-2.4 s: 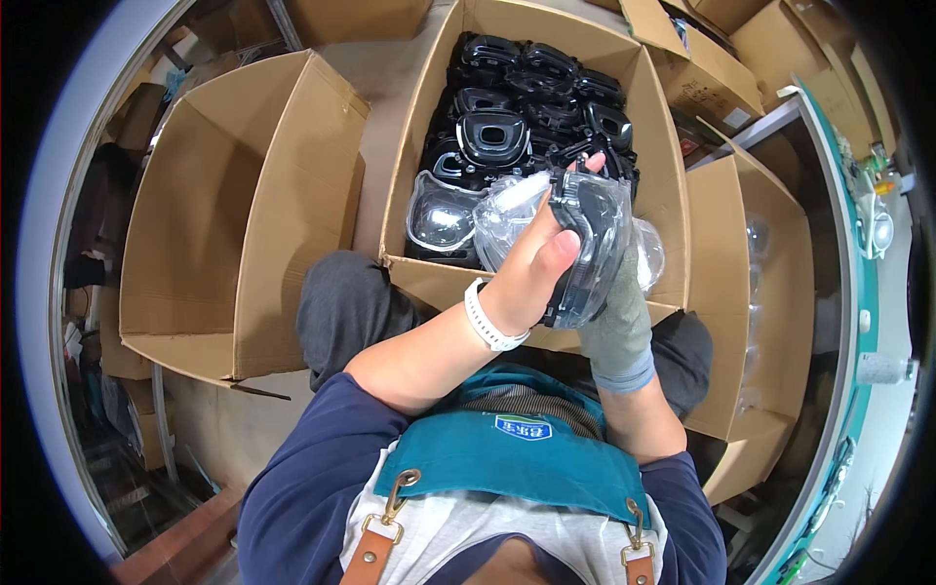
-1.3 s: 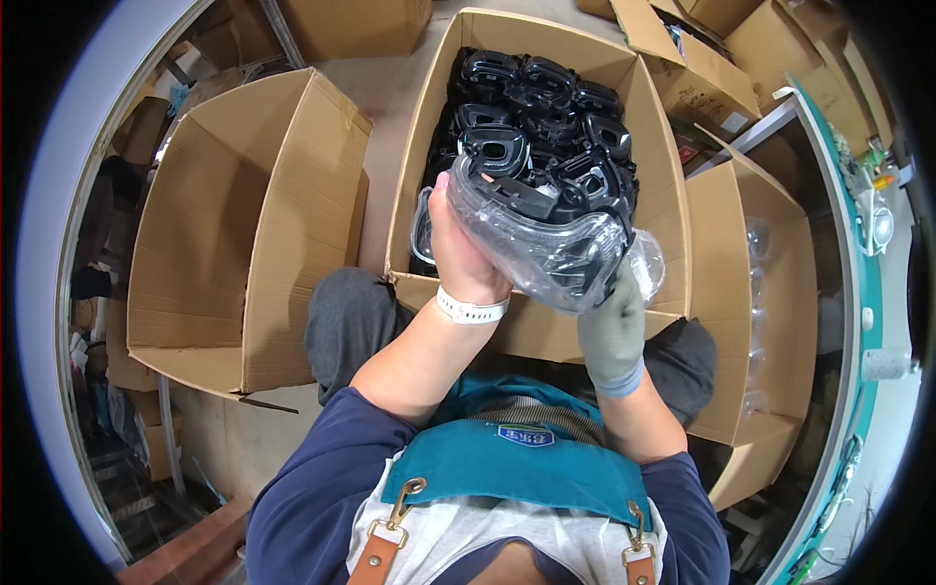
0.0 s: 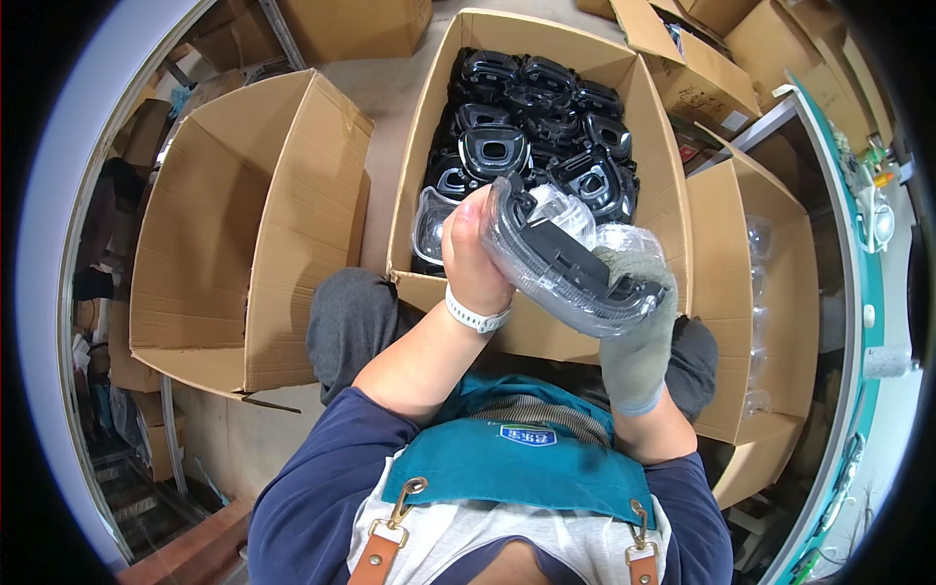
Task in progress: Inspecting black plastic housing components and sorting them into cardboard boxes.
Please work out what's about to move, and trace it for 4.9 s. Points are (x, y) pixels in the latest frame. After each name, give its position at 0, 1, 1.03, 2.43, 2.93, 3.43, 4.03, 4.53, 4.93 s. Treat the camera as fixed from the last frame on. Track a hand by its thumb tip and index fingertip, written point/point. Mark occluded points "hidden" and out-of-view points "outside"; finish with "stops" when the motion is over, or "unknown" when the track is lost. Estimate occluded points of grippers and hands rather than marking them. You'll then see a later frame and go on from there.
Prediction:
black housing with clear cover: (570, 266) (427, 168) (381, 152) hidden hidden hidden hidden hidden hidden
black plastic housing: (494, 152) (494, 152) (494, 152) (485, 152) (497, 132) (616, 252) (603, 261) (575, 245) (576, 209)
clear plastic cover: (559, 216) (533, 227) (522, 228) (720, 279) (702, 286) (654, 266) (640, 250) (601, 240) (579, 209)
left hand: (454, 199)/(507, 226) (343, 165)/(382, 149) (295, 161)/(339, 126) (476, 150)/(446, 143) (500, 140)/(479, 128) (609, 254)/(616, 181) (610, 327)/(608, 199) (552, 262)/(579, 175) (483, 198)/(536, 177)
right hand: (605, 316)/(630, 261) (520, 225)/(552, 175) (513, 229)/(543, 175) (783, 309)/(751, 234) (749, 304)/(733, 243) (651, 268)/(670, 217) (627, 268)/(650, 206) (633, 226)/(605, 183) (559, 240)/(655, 185)

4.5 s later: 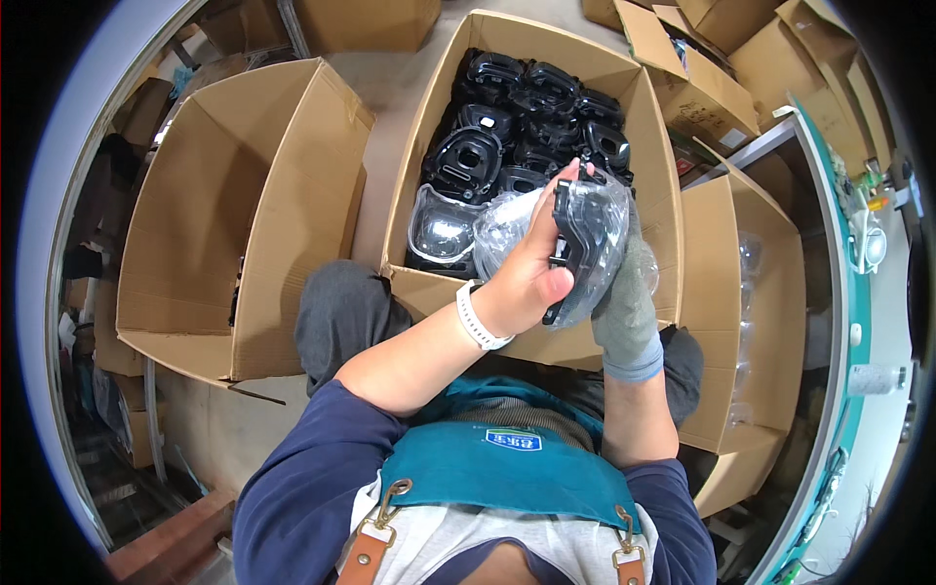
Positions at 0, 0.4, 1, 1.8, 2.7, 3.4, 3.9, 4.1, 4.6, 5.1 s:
black plastic housing: (573, 249) (577, 213) (519, 210) (549, 242) (270, 137) (371, 281) (440, 262) (430, 255) (496, 267) (538, 267)
clear plastic cover: (600, 246) (580, 213) (518, 222) (541, 257) (273, 140) (372, 304) (423, 270) (413, 263) (483, 269) (525, 266)
clear plastic cover: (635, 270) (635, 270) (635, 270) (635, 270) (635, 270) (587, 217) (611, 234) (620, 240) (620, 246) (634, 264)
left hand: (555, 264)/(582, 180) (486, 197)/(539, 179) (429, 162)/(470, 141) (448, 180)/(504, 186) (187, 157)/(223, 124) (259, 271)/(317, 261) (426, 223)/(429, 239) (423, 228)/(440, 240) (492, 220)/(551, 248) (517, 223)/(556, 245)
right hand: (633, 234)/(606, 190) (559, 243)/(655, 195) (587, 249)/(577, 238) (637, 252)/(601, 248) (565, 211)/(615, 158) (597, 209)/(625, 160) (591, 229)/(627, 184) (592, 237)/(656, 195) (649, 250)/(641, 215) (663, 279)/(659, 236)

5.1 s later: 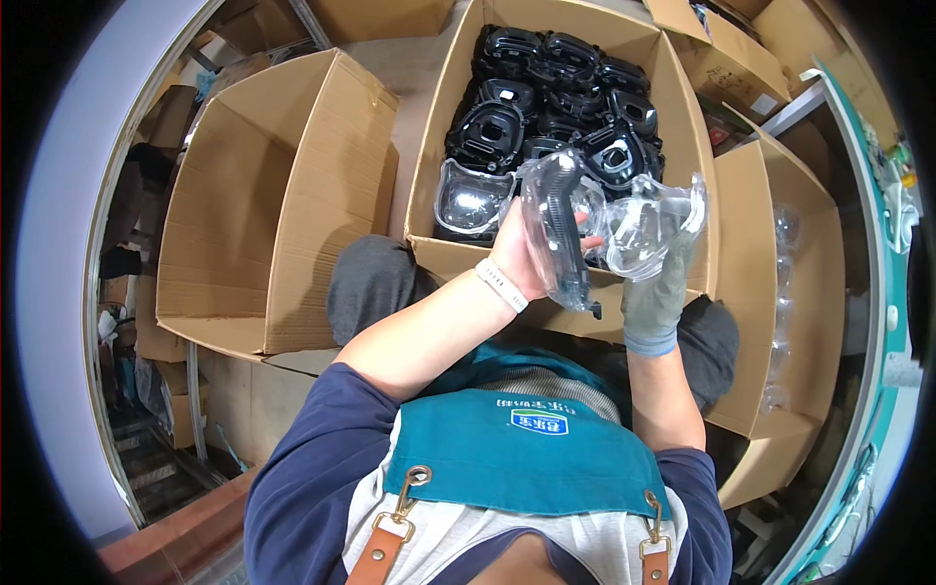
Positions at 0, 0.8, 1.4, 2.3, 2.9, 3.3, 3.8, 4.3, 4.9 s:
black plastic housing: (560, 234) (601, 279) (585, 308) (595, 313) (586, 305) (590, 309) (258, 153) hidden hidden
clear plastic cover: (550, 234) (596, 296) (581, 333) (585, 328) (576, 330) (585, 333) (264, 156) hidden hidden
black plastic housing: (488, 135) (488, 135) (488, 135) (488, 135) (488, 135) (488, 135) (488, 135) (490, 133) (628, 119)
clear plastic cover: (654, 227) (747, 280) (656, 219) (649, 231) (649, 231) (649, 231) (640, 221) (681, 206) (650, 247)
left hand: (538, 191)/(581, 213) (544, 244)/(555, 218) (519, 372)/(517, 277) (556, 377)/(551, 284) (558, 358)/(559, 263) (562, 367)/(547, 286) (253, 167)/(234, 153) (525, 140)/(504, 120) (592, 161)/(618, 118)
right hand: (686, 244)/(683, 200) (791, 325)/(772, 252) (644, 222)/(701, 190) (606, 382)/(651, 316) (588, 368)/(638, 323) (591, 366)/(637, 316) (628, 221)/(672, 180) (657, 219)/(703, 173) (602, 274)/(660, 204)

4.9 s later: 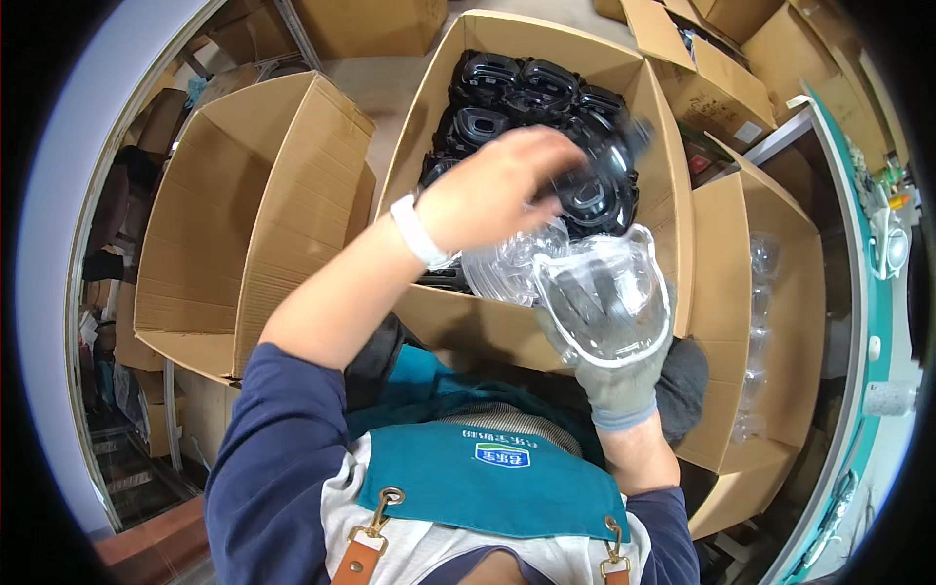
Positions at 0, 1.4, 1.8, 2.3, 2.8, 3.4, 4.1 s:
black plastic housing: (592, 158) (541, 242) (540, 254) (486, 226) (471, 221) (503, 252) (483, 275)
clear plastic cover: (604, 297) (589, 240) (570, 253) (510, 220) (493, 225) (514, 269) (495, 290)
left hand: (550, 204)/(580, 159) (576, 282)/(559, 184) (552, 268)/(561, 196) (420, 176)/(471, 166) (394, 177)/(444, 153) (414, 215)/(480, 203) (403, 226)/(446, 235)
right hand: (555, 322)/(619, 251) (563, 265)/(604, 202) (609, 254)/(576, 209) (504, 273)/(594, 215) (571, 265)/(552, 238) (615, 269)/(590, 255) (486, 333)/(544, 283)

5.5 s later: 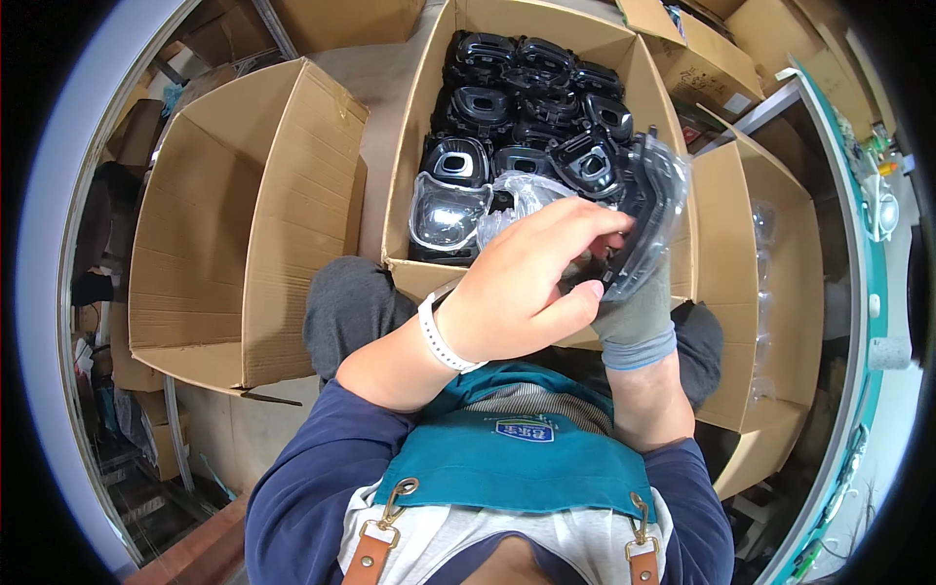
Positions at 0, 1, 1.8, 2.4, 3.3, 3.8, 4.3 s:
black plastic housing: (632, 219) (422, 120) hidden hidden hidden hidden hidden
clear plastic cover: (654, 219) (438, 114) hidden hidden hidden hidden hidden
black plastic housing: (588, 164) (588, 164) (588, 164) (612, 173) (632, 223) (579, 211) (590, 194)
clear plastic cover: (524, 197) (526, 205) (706, 194) (734, 208) (657, 214) (600, 206) (583, 183)
left hand: (590, 288)/(624, 221) (402, 187)/(380, 164) (538, 148)/(524, 133) (578, 178)/(571, 149) (625, 232)/(592, 159) (586, 218)/(552, 158) (504, 202)/(528, 173)
right hand: (634, 236)/(615, 218) (510, 224)/(540, 163) (758, 205)/(715, 159) (757, 236)/(730, 189) (632, 235)/(649, 179) (616, 218)/(619, 160) (619, 194)/(658, 136)

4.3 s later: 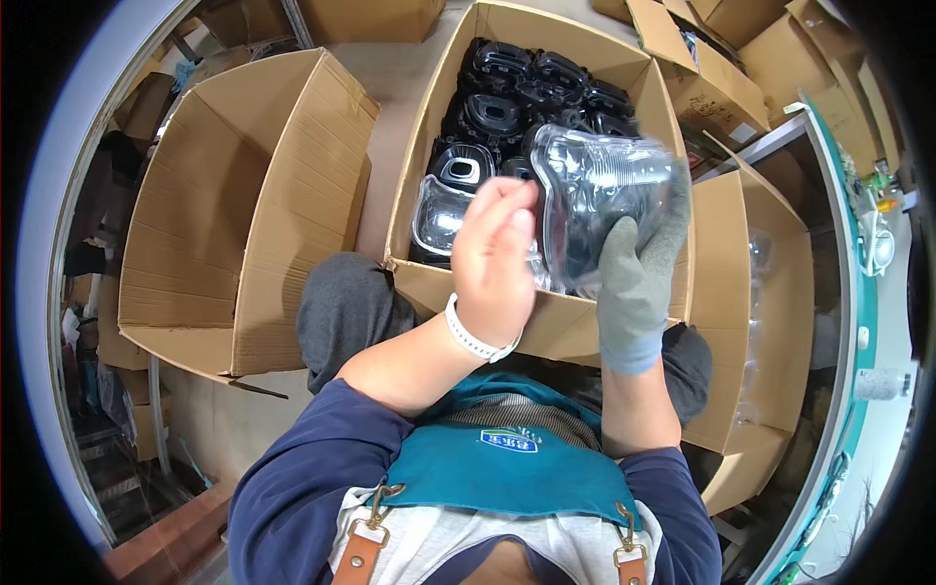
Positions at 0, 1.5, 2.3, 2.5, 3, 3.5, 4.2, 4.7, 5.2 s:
black plastic housing: (600, 212) (551, 228) (550, 236) (536, 235) (234, 142) hidden hidden hidden hidden
clear plastic cover: (600, 202) (544, 245) (538, 250) (525, 252) (247, 149) hidden hidden hidden hidden
black plastic housing: (558, 124) (558, 124) (558, 124) (558, 124) (558, 124) (558, 124) (563, 111) (605, 245) (566, 235)
clear plastic cover: hidden hidden hidden hidden (526, 218) (524, 221) (691, 254) (641, 245) (608, 231)
left hand: (516, 213)/(540, 187) (443, 183)/(503, 175) (450, 202)/(506, 195) (426, 223)/(478, 187) (253, 147)/(235, 166) (396, 106)/(394, 95) (569, 118)/(563, 103) (624, 310)/(618, 228) (592, 274)/(581, 175)
right hand: (628, 215)/(667, 162) (632, 234)/(603, 226) (578, 269)/(597, 252) (600, 251)/(589, 230) (514, 211)/(543, 188) (544, 262)/(514, 185) (738, 287)/(692, 224) (623, 252)/(595, 204) (614, 263)/(623, 190)

